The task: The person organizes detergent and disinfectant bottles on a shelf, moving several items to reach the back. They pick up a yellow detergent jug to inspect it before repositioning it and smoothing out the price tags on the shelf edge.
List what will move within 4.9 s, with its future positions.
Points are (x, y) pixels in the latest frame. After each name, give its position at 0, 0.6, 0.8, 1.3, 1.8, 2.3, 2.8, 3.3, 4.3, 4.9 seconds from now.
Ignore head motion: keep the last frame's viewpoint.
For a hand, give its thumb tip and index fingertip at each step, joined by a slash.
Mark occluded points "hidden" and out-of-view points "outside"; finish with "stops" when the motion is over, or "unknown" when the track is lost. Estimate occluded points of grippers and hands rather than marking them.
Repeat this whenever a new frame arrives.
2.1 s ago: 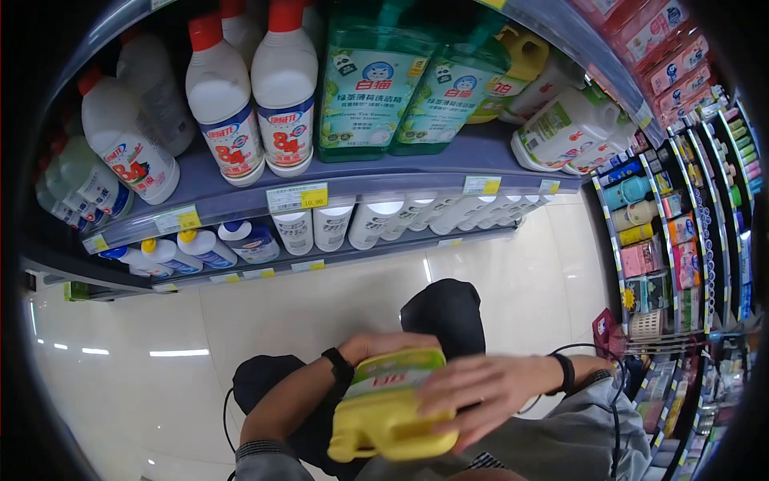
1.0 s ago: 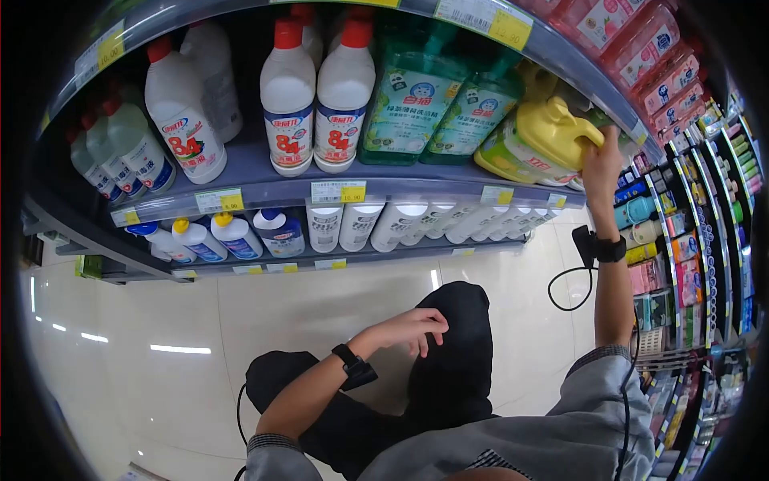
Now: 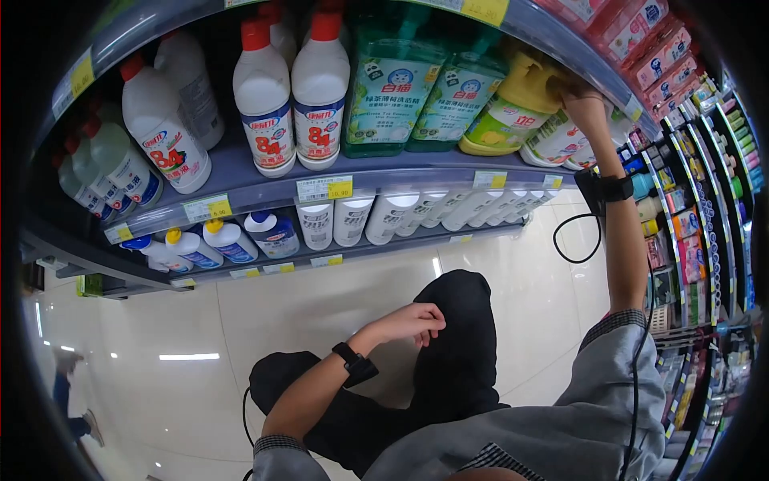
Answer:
large white 84 disinfectant bottle with red cap: (192, 87) (192, 87) (192, 87) (192, 87) (192, 87) (192, 87) (192, 87) (192, 87) (198, 73) (212, 79)
left hand: (443, 323)/(441, 327) (440, 316)/(440, 318) (438, 313)/(438, 316) (434, 296)/(435, 300) (431, 298)/(433, 300) (428, 300)/(429, 303) (420, 293)/(421, 296) (400, 284)/(400, 287) (387, 283)/(388, 285) (388, 284)/(389, 283)
right hand: (559, 86)/(556, 70) (558, 67)/(556, 59) unknown

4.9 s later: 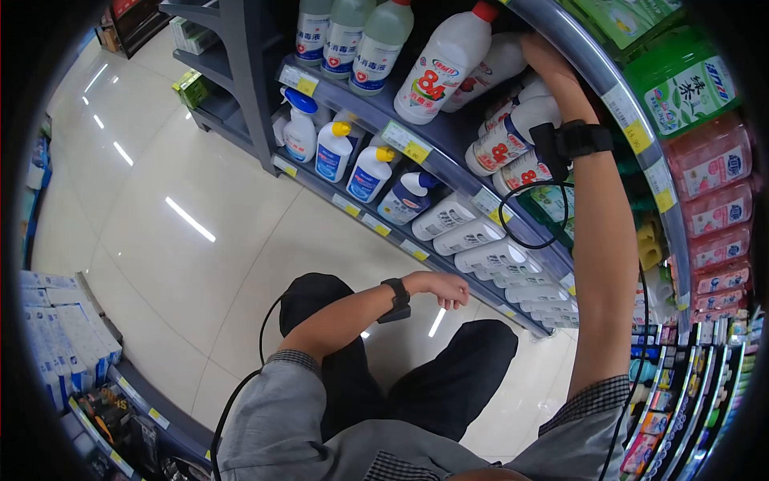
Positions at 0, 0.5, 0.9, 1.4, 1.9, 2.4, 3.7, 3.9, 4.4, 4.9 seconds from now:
large white 84 disinfectant bottle with red cap: (487, 70) (486, 78) (482, 75) (480, 72) (482, 75) (517, 72) (485, 54) (484, 53) (499, 54) (499, 54)
left hand: (465, 301)/(461, 302) (465, 305)/(461, 304) (464, 306)/(460, 306) (461, 309)/(457, 308) (459, 311)/(456, 307) (455, 308)/(452, 305) (459, 302)/(463, 295) (453, 298)/(457, 296) (447, 300)/(447, 294) (428, 293)/(427, 286)
right hand: (524, 22)/(532, 12) (522, 19)/(526, 12) (522, 19)/(522, 14) (515, 25)/(514, 20) (512, 19)/(513, 12) (465, 140)/(474, 109) (466, 93)/(469, 82) (469, 86)/(467, 78) (436, 162)/(448, 135) (439, 275)/(438, 284)

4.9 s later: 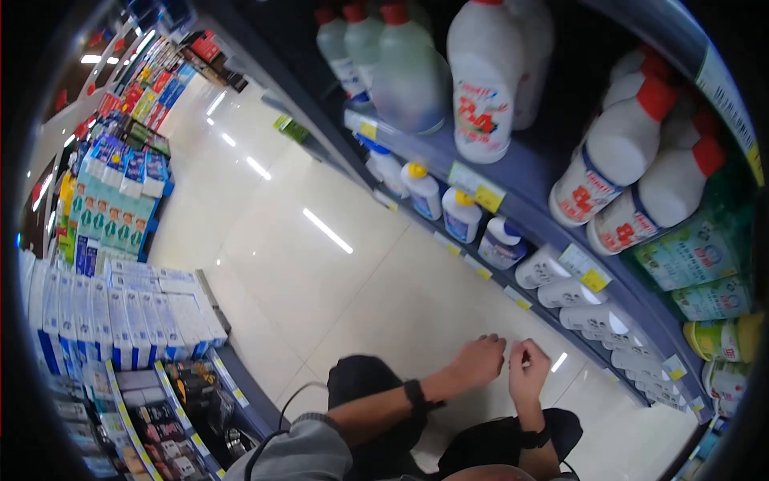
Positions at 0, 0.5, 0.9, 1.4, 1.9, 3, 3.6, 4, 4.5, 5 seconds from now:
large white 84 disinfectant bottle with red cap: (484, 82) (484, 82) (500, 98) (513, 121) (514, 129) (514, 116) stops
left hand: (503, 356)/(506, 347) (443, 124)/(450, 99) (444, 61)/(480, 58) (469, 53)/(499, 64) (472, 102)/(478, 98) outside outside outside outside outside
right hand: (514, 341)/(512, 351) (452, 360)/(449, 359) (520, 123)/(522, 105) (550, 113)/(532, 108) (541, 137)/(532, 122) outside unknown

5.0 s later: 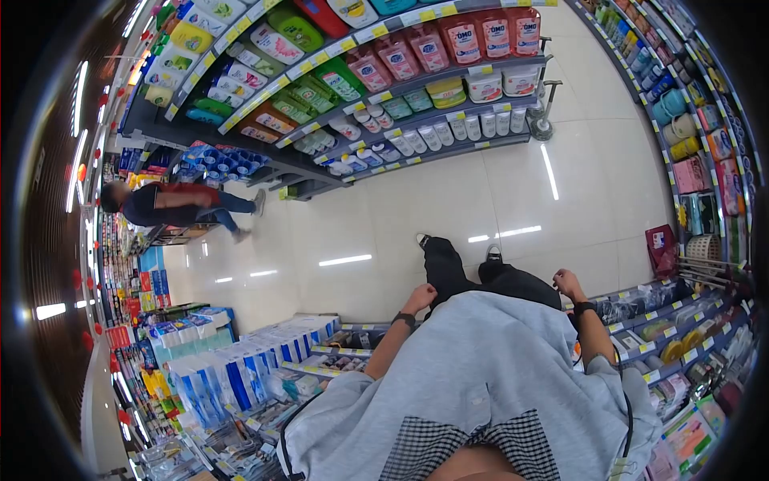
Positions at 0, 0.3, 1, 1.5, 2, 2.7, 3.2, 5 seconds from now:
left hand: (435, 291)/(434, 292) (431, 287)/(431, 289) (409, 229)/(409, 224) (435, 152)/(433, 142) (448, 136)/(451, 130) stops
right hand: (556, 276)/(554, 279) (553, 277)/(552, 278) (531, 256)/(530, 260) (471, 278)/(491, 275) (475, 269)/(497, 263) (477, 266)/(497, 262) (466, 154)/(469, 153) unknown

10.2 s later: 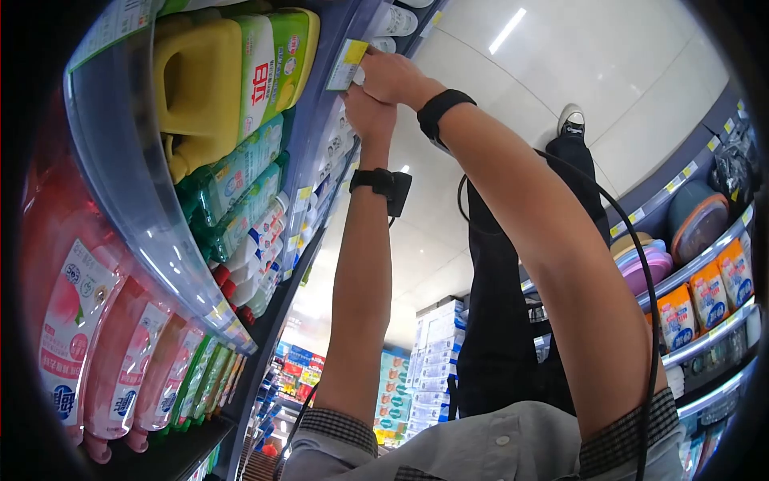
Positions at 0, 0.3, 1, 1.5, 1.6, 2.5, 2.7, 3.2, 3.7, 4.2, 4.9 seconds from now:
slim white cleaner bottle: (359, 76) (360, 80) (367, 80) (373, 73) (383, 60) hidden hidden hidden hidden hidden hidden
slim white cleaner bottle: hidden hidden hidden (401, 16) (401, 16) outside outside outside outside outside hidden
left hand: (391, 87)/(356, 73) (384, 89)/(351, 77) (385, 86)/(353, 67) (394, 87)/(362, 68) (415, 81)/(378, 64) (428, 6)/outside (431, 8)/outside (411, 4)/outside (396, 1)/outside (424, 1)/outside outside
right hand: (364, 79)/(359, 61) (374, 85)/(358, 65) (379, 86)/(364, 58) (395, 79)/(391, 65) (428, 77)/(429, 77) (572, 79)/(572, 83) (573, 98)/(573, 102) (562, 74)/(562, 77) (568, 86)/(567, 87) (565, 84)/(564, 85) (563, 78)/(564, 80)

